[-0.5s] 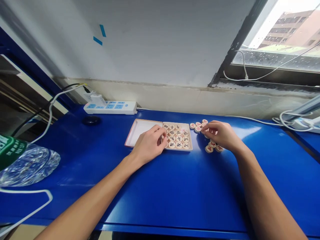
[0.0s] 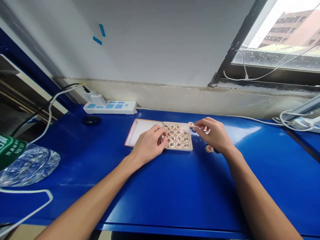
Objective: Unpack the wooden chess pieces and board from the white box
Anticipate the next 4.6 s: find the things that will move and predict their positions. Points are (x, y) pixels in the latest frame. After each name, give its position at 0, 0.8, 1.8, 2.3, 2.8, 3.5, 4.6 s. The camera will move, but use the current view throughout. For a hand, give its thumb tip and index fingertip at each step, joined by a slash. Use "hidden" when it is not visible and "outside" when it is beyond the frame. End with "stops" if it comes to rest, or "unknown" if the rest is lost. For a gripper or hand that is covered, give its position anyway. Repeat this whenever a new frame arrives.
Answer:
round wooden chess piece, black character: (186, 133) (192, 125) hidden hidden hidden hidden hidden
round wooden chess piece, black character: (178, 127) (178, 127) (179, 128) (179, 129) (181, 128) (195, 129) (197, 132)
right hand: (196, 128)/(195, 129) (195, 126)/(194, 125) (178, 130)/(170, 128) (184, 132)/(178, 131) (187, 132)/(180, 131) (198, 132)/(196, 131) (201, 134)/(203, 134)

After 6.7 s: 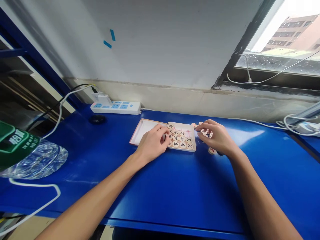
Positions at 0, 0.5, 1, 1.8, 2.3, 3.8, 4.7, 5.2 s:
round wooden chess piece, black character: (171, 127) (170, 126) (176, 126) (191, 127) (195, 128) (204, 128) hidden hidden
left hand: (168, 137)/(170, 136) (165, 136)/(163, 137) (165, 137)/(165, 138) stops
right hand: (201, 134)/(196, 132) (176, 128)/(169, 128) (184, 129)/(174, 127) (191, 131)/(187, 129) (191, 132)/(188, 128) (203, 130)/(203, 128) (204, 137)/(198, 136) (201, 136)/(199, 136)

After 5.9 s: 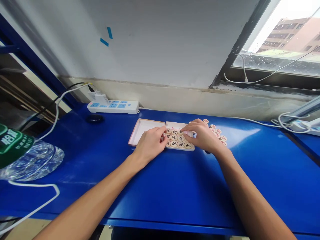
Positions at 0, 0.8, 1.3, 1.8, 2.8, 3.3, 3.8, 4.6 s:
round wooden chess piece, black character: (182, 132) (199, 136) hidden hidden hidden hidden hidden hidden
round wooden chess piece, black character: (188, 139) (188, 139) (188, 139) (189, 136) (205, 140) hidden hidden hidden
right hand: (185, 135)/(181, 133) (200, 138)/(198, 136) (195, 136)/(192, 135) (188, 138)/(186, 135) (205, 144)/(205, 144) (203, 137)/(202, 138) (199, 134)/(197, 134) (188, 142)/(186, 139)

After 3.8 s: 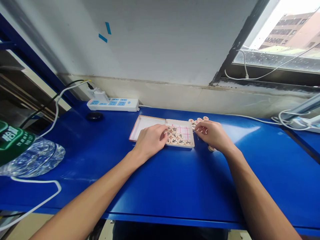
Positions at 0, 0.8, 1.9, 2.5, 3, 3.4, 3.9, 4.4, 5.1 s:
round wooden chess piece, black character: (182, 142) (182, 142) (184, 135) (203, 139) (202, 139) stops
round wooden chess piece, black character: (189, 143) (189, 143) (189, 143) (189, 143) (189, 143) (189, 143) (189, 140) (193, 128) (205, 141)
right hand: (198, 131)/(196, 132) (188, 139)/(186, 137) (185, 139)/(186, 136) (204, 142)/(202, 139) (203, 143)/(199, 141) (204, 141)/(198, 141) (188, 142)/(187, 142) (194, 131)/(191, 128) (207, 145)/(206, 142)

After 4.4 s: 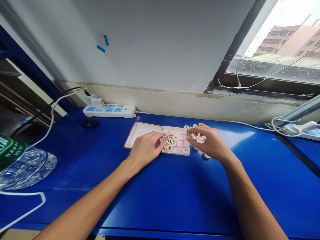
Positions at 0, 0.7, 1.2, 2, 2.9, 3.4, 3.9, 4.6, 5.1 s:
round wooden chess piece, black character: (189, 136) (201, 148) hidden hidden hidden hidden hidden hidden hidden
round wooden chess piece, black character: (170, 136) (170, 136) (170, 136) (170, 136) (170, 136) (178, 140) (195, 136) hidden hidden
round wooden chess piece, black character: (175, 139) (175, 139) (175, 139) (186, 135) (190, 137) hidden hidden hidden hidden
right hand: (189, 139)/(187, 135) (203, 153)/(202, 150) (180, 144)/(174, 139) (187, 137)/(185, 136) (194, 140)/(188, 137) (179, 143)/(173, 142) (196, 139)/(194, 138) (195, 153)/(192, 152) (195, 148)/(197, 147)

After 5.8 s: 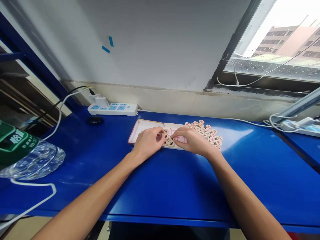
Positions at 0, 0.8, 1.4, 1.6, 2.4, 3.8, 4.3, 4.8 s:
round wooden chess piece, black character: (171, 143) (175, 142) (176, 140) (178, 138) (196, 134) hidden hidden hidden
right hand: (176, 140)/(170, 140) (179, 141)/(176, 142) (178, 142)/(174, 140) (180, 141)/(176, 141) (198, 136)/(195, 136) (192, 139)/(194, 138) (193, 140)/(191, 141) (176, 135)/(170, 133)

